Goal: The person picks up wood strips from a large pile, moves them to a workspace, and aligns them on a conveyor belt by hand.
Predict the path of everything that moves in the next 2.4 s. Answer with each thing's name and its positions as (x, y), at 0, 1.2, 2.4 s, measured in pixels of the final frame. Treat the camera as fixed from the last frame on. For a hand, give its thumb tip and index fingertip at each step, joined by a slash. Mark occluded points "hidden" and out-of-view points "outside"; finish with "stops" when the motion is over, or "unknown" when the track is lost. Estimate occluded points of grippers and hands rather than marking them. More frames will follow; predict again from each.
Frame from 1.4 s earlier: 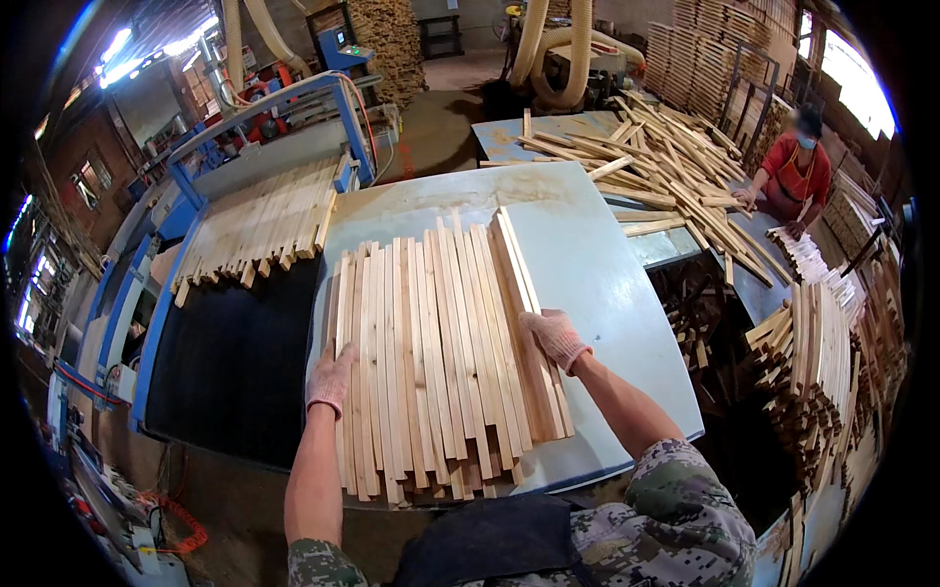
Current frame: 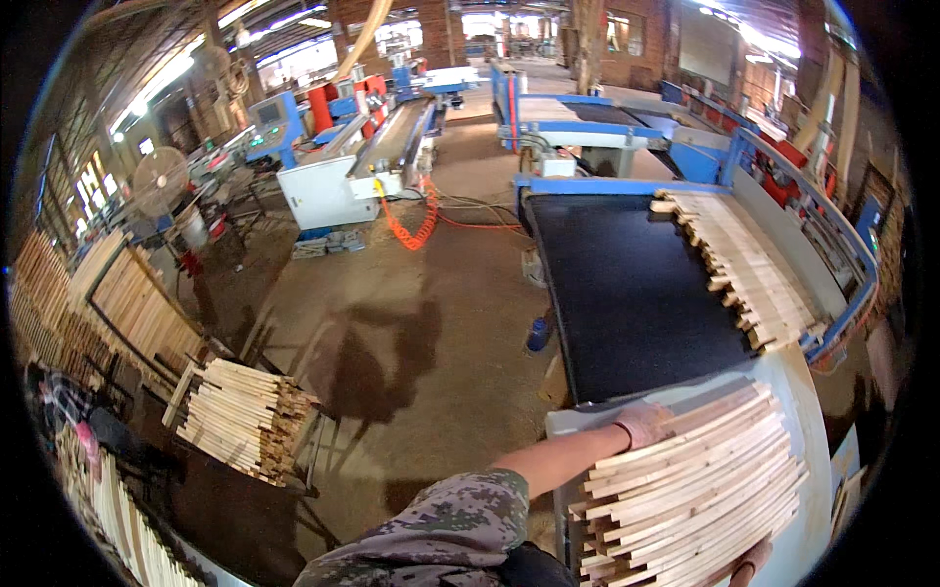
right hand: (772, 524)/(757, 531) (770, 501)/(758, 507) (764, 524)/(751, 535)

